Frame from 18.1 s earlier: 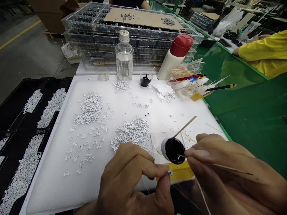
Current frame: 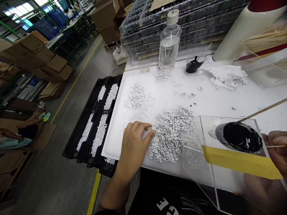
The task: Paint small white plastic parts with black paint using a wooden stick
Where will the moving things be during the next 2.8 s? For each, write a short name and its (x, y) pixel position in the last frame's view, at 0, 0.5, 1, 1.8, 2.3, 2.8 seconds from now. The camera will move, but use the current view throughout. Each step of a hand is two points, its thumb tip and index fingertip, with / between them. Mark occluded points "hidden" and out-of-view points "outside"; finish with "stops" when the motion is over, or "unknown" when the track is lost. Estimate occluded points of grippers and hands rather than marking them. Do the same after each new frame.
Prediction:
small white plastic part: hidden (147, 133) (146, 134) (190, 143) (240, 163) (242, 161)
left hand: (152, 131)/(152, 127) (144, 136)/(148, 132) (143, 136)/(145, 137) (175, 141)/(184, 144) (213, 149)/(226, 159) (212, 147)/(218, 159)

